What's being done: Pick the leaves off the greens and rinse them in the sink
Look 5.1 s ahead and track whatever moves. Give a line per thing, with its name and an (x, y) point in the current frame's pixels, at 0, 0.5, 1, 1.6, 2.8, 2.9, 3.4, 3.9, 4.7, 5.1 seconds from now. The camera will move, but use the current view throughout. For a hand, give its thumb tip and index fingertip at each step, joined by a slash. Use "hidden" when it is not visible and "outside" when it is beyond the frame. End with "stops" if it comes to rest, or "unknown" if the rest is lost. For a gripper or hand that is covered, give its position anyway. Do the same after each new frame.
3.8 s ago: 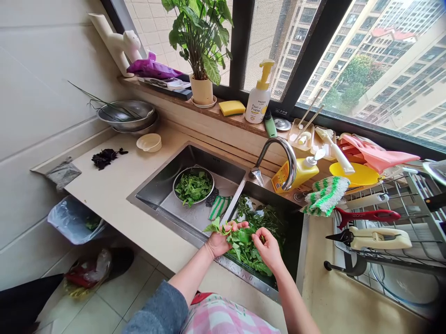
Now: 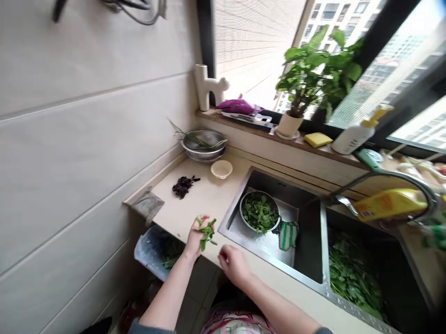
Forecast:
bunch of leafy greens: (207, 232) (268, 213) hidden hidden hidden hidden hidden hidden hidden hidden
bunch of leafy greens: hidden hidden hidden hidden (373, 277) (369, 275) (362, 269) (381, 277) (375, 281) (366, 270)
left hand: (212, 221)/(209, 218) (269, 209)/(264, 201) (338, 264)/(335, 255) (381, 295)/(384, 294) (371, 267)/(371, 267) (367, 267)/(365, 265) (361, 268)/(351, 253) (389, 291)/(372, 264) (376, 270)/(373, 270) (364, 260)/(355, 258)
right hand: (222, 257)/(220, 258) (407, 326)/(395, 317) (346, 265)/(337, 252) (323, 250)/(317, 242) (387, 278)/(374, 276) (384, 275)/(367, 267) (388, 284)/(381, 280) (396, 282)/(381, 272) (376, 268)/(374, 273) (353, 278)/(346, 276)

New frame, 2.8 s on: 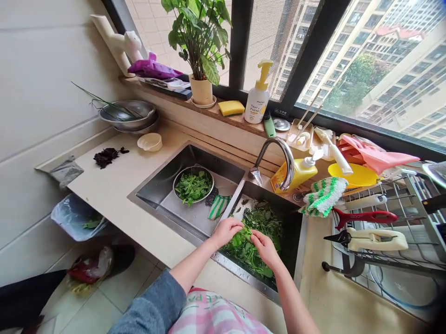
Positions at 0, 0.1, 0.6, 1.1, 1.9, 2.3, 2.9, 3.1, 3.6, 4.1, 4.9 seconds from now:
bunch of leafy greens: (242, 237) (242, 235) (239, 231) (245, 236) (242, 239) (231, 230) (223, 229) (223, 232) (225, 234) (244, 241) (238, 241)
left hand: (243, 228)/(246, 229) (241, 228)/(243, 228) (237, 230)/(239, 218) (246, 247)/(247, 226) (245, 230)/(247, 231) (230, 221)/(229, 221) (222, 220)/(221, 222) (223, 222)/(221, 224) (228, 224)/(230, 225) (241, 241)/(244, 239) (236, 238)/(236, 240)
right hand: (251, 237)/(247, 236) (252, 235)/(248, 230) (255, 242)/(253, 240) (248, 239)/(251, 232) (247, 229)/(247, 234) (248, 241)/(244, 240) (246, 237)/(246, 236) (235, 241)/(235, 240) (252, 236)/(259, 243) (248, 237)/(251, 245) (246, 235)/(242, 234)

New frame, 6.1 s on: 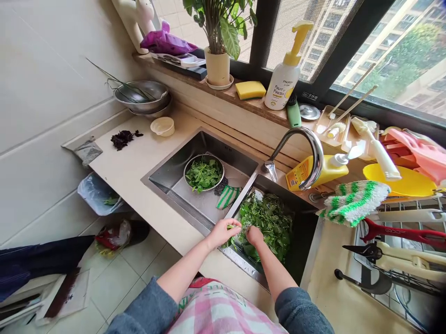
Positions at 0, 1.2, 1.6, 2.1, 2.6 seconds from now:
bunch of leafy greens: (231, 234) (249, 236) (244, 240) (250, 240) (241, 233)
left hand: (241, 228)/(241, 227) (253, 234)/(253, 234) (253, 235)/(252, 235) (259, 238)/(255, 239) (240, 213)/(241, 219)
right hand: (248, 229)/(248, 231) (256, 231)/(255, 234) (268, 222)/(267, 227) (258, 230)/(257, 234) (278, 224)/(276, 221)

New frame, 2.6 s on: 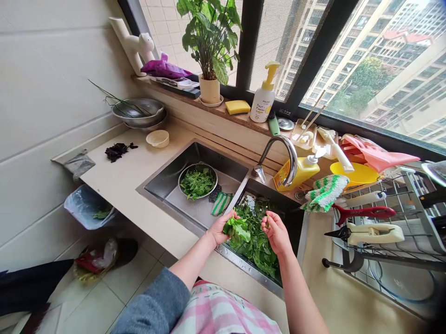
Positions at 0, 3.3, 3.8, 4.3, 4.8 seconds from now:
right hand: (269, 216)/(267, 216) (259, 228)/(260, 225) (244, 224)/(246, 225) (269, 218)/(271, 216) (249, 220)/(249, 221)

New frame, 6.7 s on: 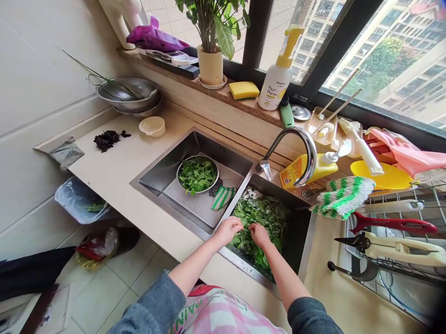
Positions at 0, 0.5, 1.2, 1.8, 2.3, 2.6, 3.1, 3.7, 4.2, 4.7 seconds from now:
bunch of leafy greens: (239, 235) (239, 235) (238, 234) (252, 224) (252, 224) (252, 225) (251, 226) (241, 228) (246, 220) (259, 228)
left hand: (243, 226)/(244, 230) (241, 227)/(242, 230) (243, 233)/(245, 234) (251, 224)/(255, 220) (251, 218)/(252, 220) (252, 222)/(255, 216) (252, 217)/(251, 223) (245, 219)/(247, 223) (246, 217)/(249, 215) (261, 221)/(258, 226)
right hand: (253, 230)/(251, 229) (249, 230)/(253, 234) (255, 221)/(253, 221) (256, 227)/(260, 229) (260, 221)/(257, 225) (256, 225)/(256, 230) (256, 216)/(255, 223) (252, 230)/(255, 235) (261, 225)/(261, 229) (265, 224)/(264, 229)

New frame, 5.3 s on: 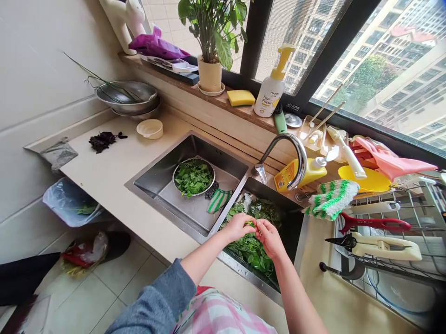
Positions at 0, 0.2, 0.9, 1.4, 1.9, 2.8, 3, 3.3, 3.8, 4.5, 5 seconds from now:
bunch of leafy greens: (251, 227) (250, 226) (223, 220) (250, 222) (249, 231) (250, 234) (248, 233) (244, 224) (241, 225) (240, 227) (234, 233)
left hand: (255, 226)/(253, 224) (255, 228)/(250, 233) (230, 214)/(229, 217) (249, 223)/(252, 220) (253, 227)/(253, 232) (259, 234)/(256, 236) (257, 226)/(255, 229) (240, 210)/(241, 212) (238, 212)/(238, 215) (231, 212)/(231, 216) (229, 212)/(227, 218)
right hand: (259, 221)/(256, 224) (262, 215)/(259, 218) (227, 229)/(226, 232) (266, 216)/(264, 221) (261, 219)/(261, 217) (260, 218)/(260, 224) (268, 212)/(265, 213) (258, 229)/(258, 232) (248, 229)/(250, 231) (268, 227)/(271, 234) (254, 232)/(252, 235)

